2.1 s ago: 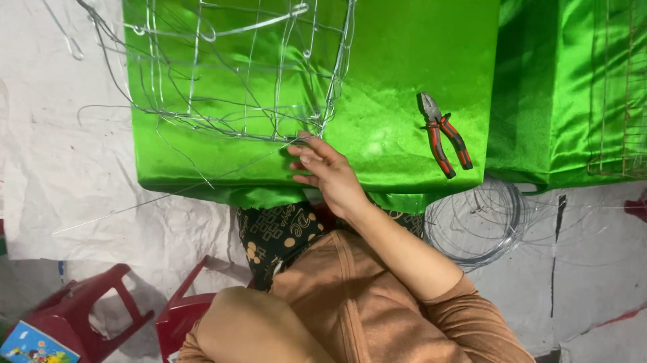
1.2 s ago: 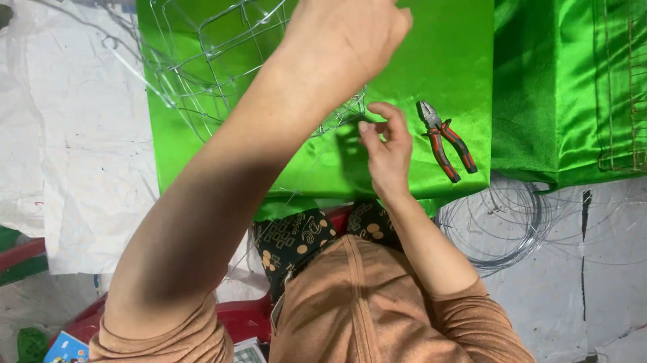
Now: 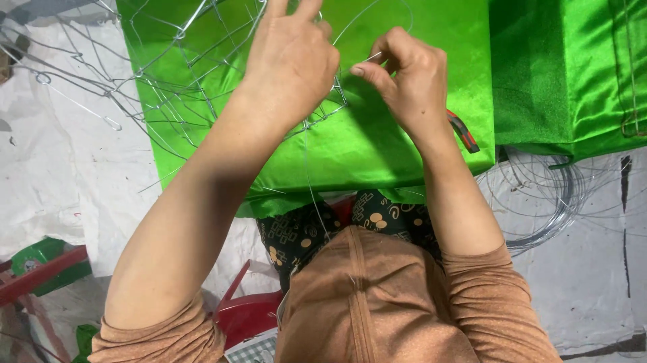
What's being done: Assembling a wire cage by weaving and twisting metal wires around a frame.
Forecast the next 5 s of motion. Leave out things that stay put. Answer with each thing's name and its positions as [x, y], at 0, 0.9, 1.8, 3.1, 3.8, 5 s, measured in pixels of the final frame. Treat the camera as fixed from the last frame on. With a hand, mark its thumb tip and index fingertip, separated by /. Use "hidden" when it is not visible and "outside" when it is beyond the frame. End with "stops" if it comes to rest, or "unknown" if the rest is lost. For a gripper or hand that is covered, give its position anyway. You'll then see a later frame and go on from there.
wire mesh cage: [222, 66] [237, 70] [218, 82] [226, 79] stops
long thin wire strand: [382, 52] [395, 50] [379, 51] [399, 59] [430, 69] [359, 134]
left hand: [330, 67]/[321, 65] [325, 83]/[325, 84] [301, 131]/[315, 118] [311, 97]/[314, 98] [318, 110]/[324, 108] [337, 132]/[338, 130]
right hand: [347, 67]/[377, 63] [358, 68]/[357, 68] [361, 59]/[362, 71] [341, 81]/[342, 76] [349, 108]/[362, 121] [359, 139]/[365, 144]

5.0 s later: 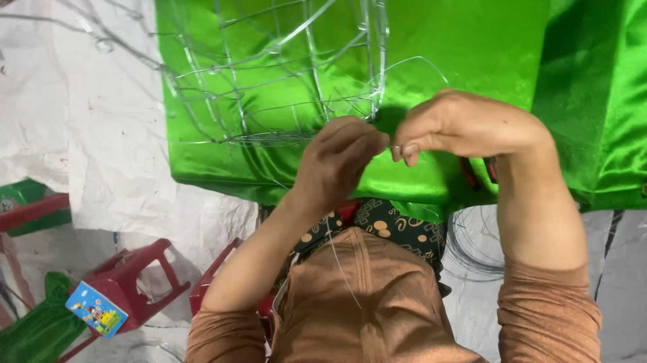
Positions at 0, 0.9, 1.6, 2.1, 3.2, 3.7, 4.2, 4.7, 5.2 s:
wire mesh cage: [275, 63] [303, 56] [294, 57] [288, 55] [288, 52] [290, 46] [289, 44] [276, 59] [277, 54]
long thin wire strand: [404, 150] [366, 144] [396, 125] [394, 121] [336, 131] [360, 146] [360, 146] [389, 124] [384, 133]
left hand: [379, 142]/[382, 142] [199, 126]/[187, 109] [195, 101]/[206, 91] [189, 98]/[205, 95] [205, 102]/[229, 101] [208, 99]/[225, 106] [209, 101]/[216, 106] [362, 159]/[366, 128] [365, 142]/[357, 91]
right hand: [402, 155]/[403, 160] [415, 146]/[412, 147] [439, 129]/[440, 121] [438, 119]/[433, 117] [366, 137]/[368, 127] [385, 65]/[405, 32] [407, 54]/[418, 41] [427, 85]/[422, 67] [407, 95]/[413, 71]

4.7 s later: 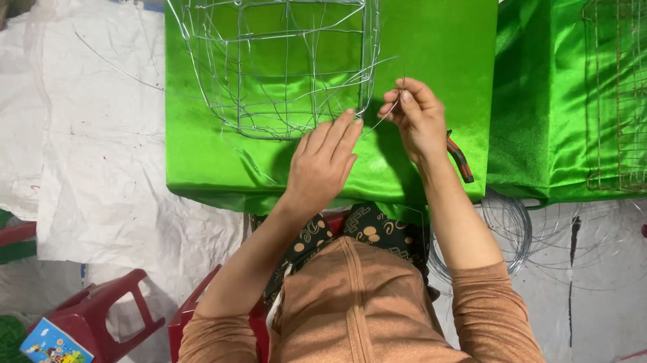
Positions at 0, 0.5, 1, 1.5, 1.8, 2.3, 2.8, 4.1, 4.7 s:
wire mesh cage: [283, 63] [280, 63] [281, 59] [283, 55] [288, 52] [287, 55] [288, 56] [297, 68] [289, 79]
long thin wire strand: [376, 125] [372, 132] [369, 127] [364, 116] [364, 116] [354, 122] [354, 124] hidden hidden
red and black pliers: [450, 149] [450, 149] [450, 149] [450, 149] [450, 149] [450, 149] [450, 149] [441, 145] [442, 175]
left hand: [356, 150]/[359, 121] [355, 142]/[349, 94] [344, 138]/[356, 112] [348, 133]/[350, 117] [347, 122]/[348, 115] [346, 127]/[349, 119] [347, 129]/[353, 114] [324, 120]/[330, 110] [321, 141]/[326, 141]
right hand: [405, 95]/[400, 81] [389, 103]/[393, 82] [385, 100]/[370, 85] [369, 114]/[374, 89] [370, 116]/[380, 98] [368, 109]/[349, 118] [364, 110]/[347, 118] [433, 155]/[444, 153] [459, 201]/[439, 198]

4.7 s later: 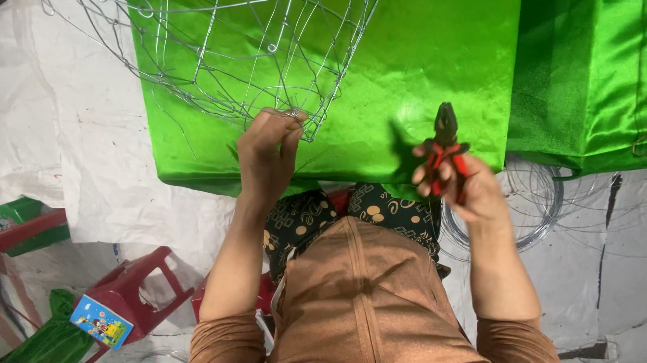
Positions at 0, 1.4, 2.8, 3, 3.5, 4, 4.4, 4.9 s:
wire mesh cage: [253, 52] [243, 64] [247, 62] [250, 61] [251, 61] [248, 66] [249, 66] [252, 62]
red and black pliers: [446, 153] [332, 158] [328, 163] [326, 165] [349, 168] [407, 112] [412, 118] [412, 118]
left hand: [300, 123]/[306, 123] [299, 126]/[303, 131] [299, 127]/[300, 125] [297, 136]/[300, 130] [293, 140]/[294, 134] [298, 141]/[299, 135] [292, 144]/[295, 132] [276, 151]/[284, 141]
right hand: [466, 182]/[445, 178] [337, 191]/[338, 186] [335, 201]/[330, 198] [334, 206]/[327, 204] [362, 205]/[351, 198] [388, 133]/[397, 116] [308, 154]/[333, 117] [300, 135]/[330, 114]

